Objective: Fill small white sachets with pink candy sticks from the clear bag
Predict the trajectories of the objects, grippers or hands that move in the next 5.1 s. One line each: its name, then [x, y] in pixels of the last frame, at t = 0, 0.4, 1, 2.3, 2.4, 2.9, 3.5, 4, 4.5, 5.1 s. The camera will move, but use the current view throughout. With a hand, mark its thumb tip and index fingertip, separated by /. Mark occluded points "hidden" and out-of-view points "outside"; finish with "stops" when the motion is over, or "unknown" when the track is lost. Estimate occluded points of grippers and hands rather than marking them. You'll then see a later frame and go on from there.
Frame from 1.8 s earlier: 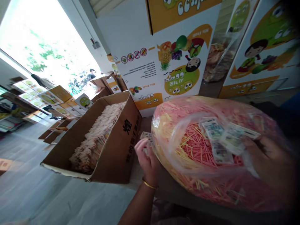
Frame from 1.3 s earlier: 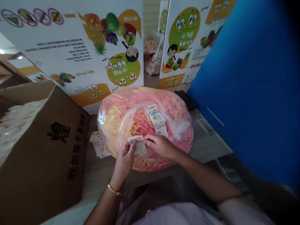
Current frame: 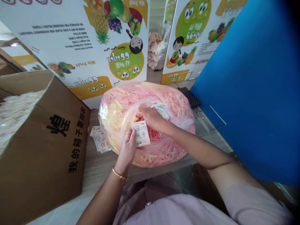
small white sachet: [141, 134] [120, 122] [141, 128] [142, 124] [142, 124] [141, 124] [141, 124] [141, 125] [145, 125] [143, 126]
bunch of pink candy sticks: hidden hidden hidden [161, 100] [158, 100] [152, 113] [153, 116] [148, 126] [165, 99] [146, 112]
left hand: [138, 129]/[139, 127] [118, 123]/[118, 125] [138, 128]/[140, 127] [140, 128]/[142, 127] stops

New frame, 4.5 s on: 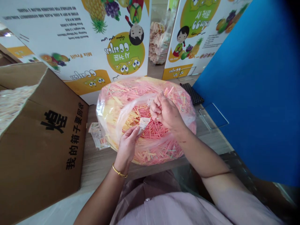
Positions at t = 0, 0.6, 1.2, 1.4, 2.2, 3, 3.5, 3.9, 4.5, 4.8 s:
small white sachet: [143, 124] [142, 124] [145, 124] [144, 123] [119, 129] [95, 137] [96, 135] [101, 140] stops
small white sachet: [166, 131] [166, 131] [166, 131] [166, 131] [166, 131] [166, 131] [166, 131] [166, 131] [166, 138] [153, 138]
bunch of pink candy sticks: [166, 95] [146, 110] [146, 119] hidden hidden hidden hidden hidden hidden hidden
left hand: [141, 127]/[141, 127] [140, 125]/[141, 124] [142, 125]/[144, 122] [141, 125]/[142, 124] [120, 133]/[121, 131] [99, 140]/[101, 138] [100, 140]/[94, 138] unknown
right hand: [161, 90]/[158, 108] [138, 109]/[134, 119] [140, 106]/[135, 115] [149, 94]/[145, 97] [145, 105]/[143, 108] unknown

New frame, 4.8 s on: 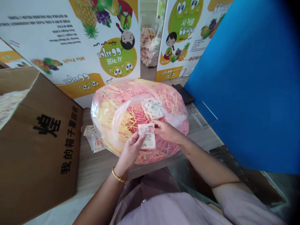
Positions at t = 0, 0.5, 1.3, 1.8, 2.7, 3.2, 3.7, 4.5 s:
small white sachet: [147, 136] [135, 130] [125, 131] [126, 130] [132, 124] [137, 126] stops
bunch of pink candy sticks: hidden hidden hidden [143, 119] [141, 122] [154, 100] [141, 118] [141, 120]
left hand: [146, 134]/[148, 130] [134, 132]/[135, 132] [125, 133]/[126, 131] [125, 132]/[127, 130] [133, 129]/[134, 128] [135, 130]/[138, 128] [136, 130]/[139, 127] [135, 127]/[138, 126]
right hand: [147, 127]/[148, 128] [149, 123]/[149, 124] [147, 125]/[143, 119] [143, 119]/[142, 120] [136, 124]/[136, 121] [150, 93]/[149, 110] [138, 104]/[138, 121] [134, 111]/[127, 118]

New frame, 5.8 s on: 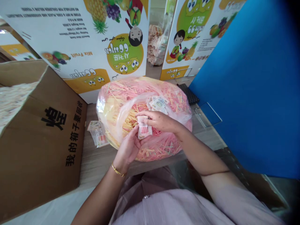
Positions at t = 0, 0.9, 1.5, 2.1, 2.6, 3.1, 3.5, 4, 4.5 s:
small white sachet: [144, 127] [94, 140] [101, 137] stops
small white sachet: hidden [155, 112] [158, 108] [147, 119] [125, 127] [129, 127] [138, 127] [141, 124] [141, 122]
bunch of yellow-orange candy sticks: hidden hidden hidden hidden [134, 113] [135, 112] [140, 109] [154, 106] [153, 110]
left hand: [140, 125]/[143, 121] [97, 139]/[98, 139] [100, 138]/[89, 137] [139, 132]/[133, 119] [125, 128]/[126, 126] [125, 126]/[128, 125] [136, 126]/[138, 125] [140, 124]/[141, 125] [140, 124]/[141, 123]
right hand: [141, 121]/[134, 115] [156, 108]/[154, 111] [163, 103]/[169, 101] [152, 115]/[148, 118] [131, 114]/[134, 110] [135, 108]/[131, 109] [139, 112]/[139, 107] [147, 108]/[149, 110] [147, 113]/[148, 111]

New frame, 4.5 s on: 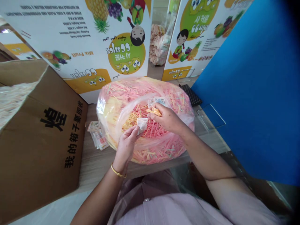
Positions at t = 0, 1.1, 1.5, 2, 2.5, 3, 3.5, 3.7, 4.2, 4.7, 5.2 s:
small white sachet: [142, 124] [146, 125] [147, 125] [146, 124] [146, 125] [145, 125] [147, 128] [145, 127] [141, 130] [99, 142] [98, 132]
bunch of yellow-orange candy sticks: [155, 112] [159, 103] [159, 106] [151, 116] [147, 117] hidden hidden hidden hidden hidden hidden
left hand: [140, 127]/[142, 126] [144, 127]/[146, 126] [145, 128]/[147, 126] [144, 127]/[146, 125] [143, 125]/[144, 124] [142, 125]/[144, 123] [144, 128]/[147, 127] [142, 127]/[145, 126] [143, 133]/[143, 128] [100, 142]/[100, 142] [105, 138]/[94, 132]
right hand: [148, 115]/[149, 113] [159, 90]/[155, 107] [160, 93]/[154, 110] [150, 101]/[146, 118] [144, 106]/[138, 118] [144, 119]/[144, 117] [148, 123]/[150, 124] [143, 118]/[149, 119] [140, 123]/[136, 120] [156, 111]/[153, 112] [168, 108]/[167, 110]

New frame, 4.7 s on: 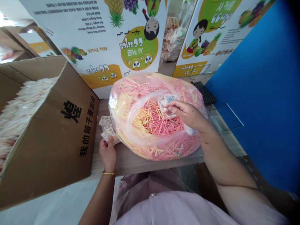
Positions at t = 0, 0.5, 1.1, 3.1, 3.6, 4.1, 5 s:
small white sachet: [109, 136] [109, 126] [113, 132] stops
small white sachet: [168, 108] [171, 107] [169, 105] [150, 122] [154, 121] [153, 118] [158, 120]
bunch of pink and orange candy sticks: hidden hidden hidden hidden [162, 114] [165, 116] [170, 110]
left hand: [111, 136]/[111, 135] [114, 133]/[105, 126] [128, 135]/[118, 124] [149, 121]/[151, 121] [154, 120]/[155, 121] [153, 121]/[153, 123] [155, 124]/[157, 123]
right hand: [168, 108]/[164, 109] [179, 106]/[178, 107] [174, 103]/[176, 102] unknown

